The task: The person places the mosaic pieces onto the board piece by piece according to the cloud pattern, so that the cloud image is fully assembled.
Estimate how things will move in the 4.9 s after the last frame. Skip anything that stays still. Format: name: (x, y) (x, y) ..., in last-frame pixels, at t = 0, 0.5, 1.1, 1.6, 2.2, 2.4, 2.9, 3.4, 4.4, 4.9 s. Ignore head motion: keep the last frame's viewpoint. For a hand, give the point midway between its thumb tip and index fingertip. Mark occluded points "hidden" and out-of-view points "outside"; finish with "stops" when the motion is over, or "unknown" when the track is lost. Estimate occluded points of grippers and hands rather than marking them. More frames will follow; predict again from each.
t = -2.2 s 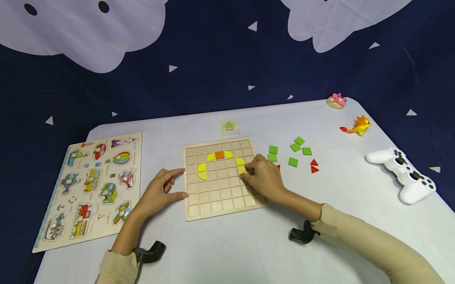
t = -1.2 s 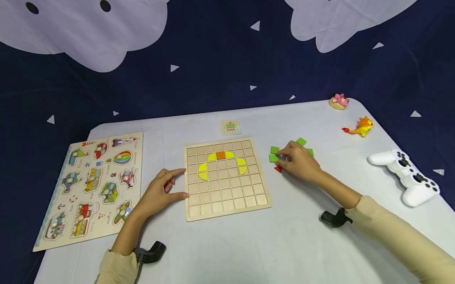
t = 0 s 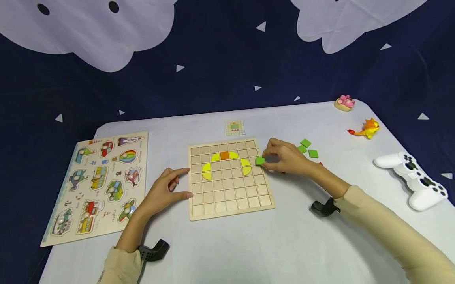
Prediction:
green square tile: (259, 161) (233, 164) (220, 164) stops
green square tile: (278, 151) (278, 151) (278, 151) (278, 151) (278, 151) (278, 151) (278, 151) (279, 151) (237, 161) (226, 164)
right hand: (264, 163) (237, 165) (224, 167) (222, 166) (218, 167) (219, 165) (265, 153) (283, 153) (240, 163) (229, 165)

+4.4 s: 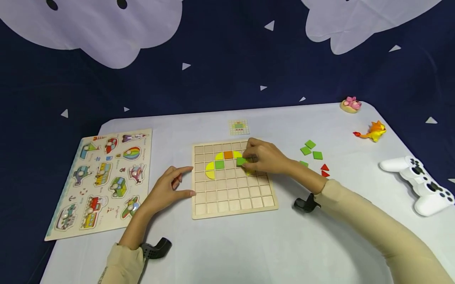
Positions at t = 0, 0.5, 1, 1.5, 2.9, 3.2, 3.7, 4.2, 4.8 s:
green square tile: (241, 161) (230, 164) stops
green square tile: (304, 164) (304, 164) (304, 164) hidden (268, 162) (255, 162) (242, 162) stops
right hand: (244, 163) (233, 165) (233, 164) (273, 161) (271, 164) (256, 165) (243, 164) (240, 163) (285, 155)

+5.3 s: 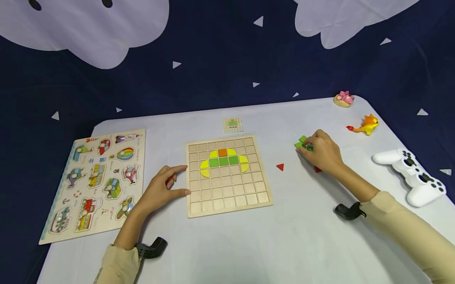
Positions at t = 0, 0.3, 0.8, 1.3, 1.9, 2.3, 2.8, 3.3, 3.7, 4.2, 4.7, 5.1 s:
green square tile: (299, 145) (298, 145) (282, 148) (255, 156) (231, 164) (218, 169) (213, 171) stops
green square tile: (303, 139) (303, 139) (303, 139) (303, 139) (303, 139) (303, 139) (303, 139) (303, 139) (303, 139) (304, 139) (301, 141) (276, 146)
right hand: (303, 148) (303, 147) (287, 150) (259, 159) (235, 167) (222, 171) (217, 174) (241, 158) (283, 141) (303, 140) (304, 143) (280, 148)

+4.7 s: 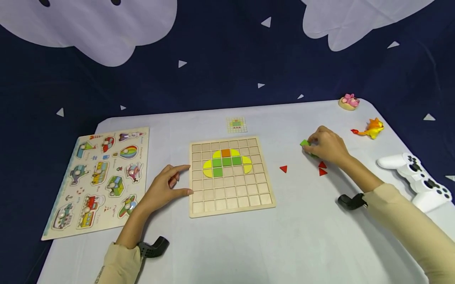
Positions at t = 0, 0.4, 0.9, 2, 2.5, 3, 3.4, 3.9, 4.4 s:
green square tile: (305, 144) (281, 148) (257, 159) (227, 170) stops
right hand: (308, 145) (284, 150) (259, 160) (229, 173) (230, 172) (260, 167) (292, 158) (316, 153) (317, 155)

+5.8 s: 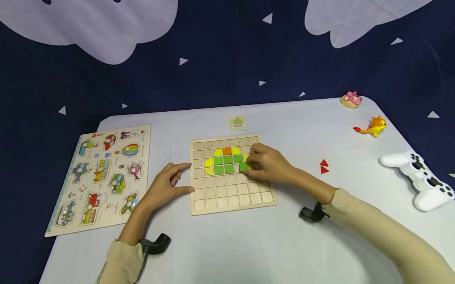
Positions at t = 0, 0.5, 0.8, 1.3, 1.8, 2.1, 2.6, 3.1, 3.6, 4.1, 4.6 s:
red triangle tile: (286, 166) (286, 166) (286, 166) (286, 166) (285, 166) (285, 165) (281, 166) (254, 170) (232, 178) (221, 181) (220, 182)
right hand: (248, 169) (242, 170) (242, 170) (276, 166) (289, 168) (288, 168) (283, 168) (255, 173) (233, 179) (222, 181) (221, 183)

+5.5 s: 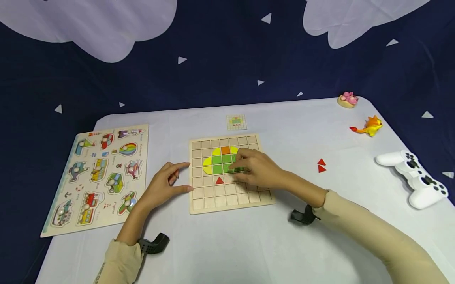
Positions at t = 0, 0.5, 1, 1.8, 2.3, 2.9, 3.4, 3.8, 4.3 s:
red triangle tile: (321, 169) (322, 169) (322, 169) (317, 169) (297, 167) (266, 168) (248, 171) (234, 178) (229, 178)
right hand: (233, 174) (293, 168) (322, 170) (319, 172) (300, 170) (269, 170) (250, 174) (235, 179) (230, 179)

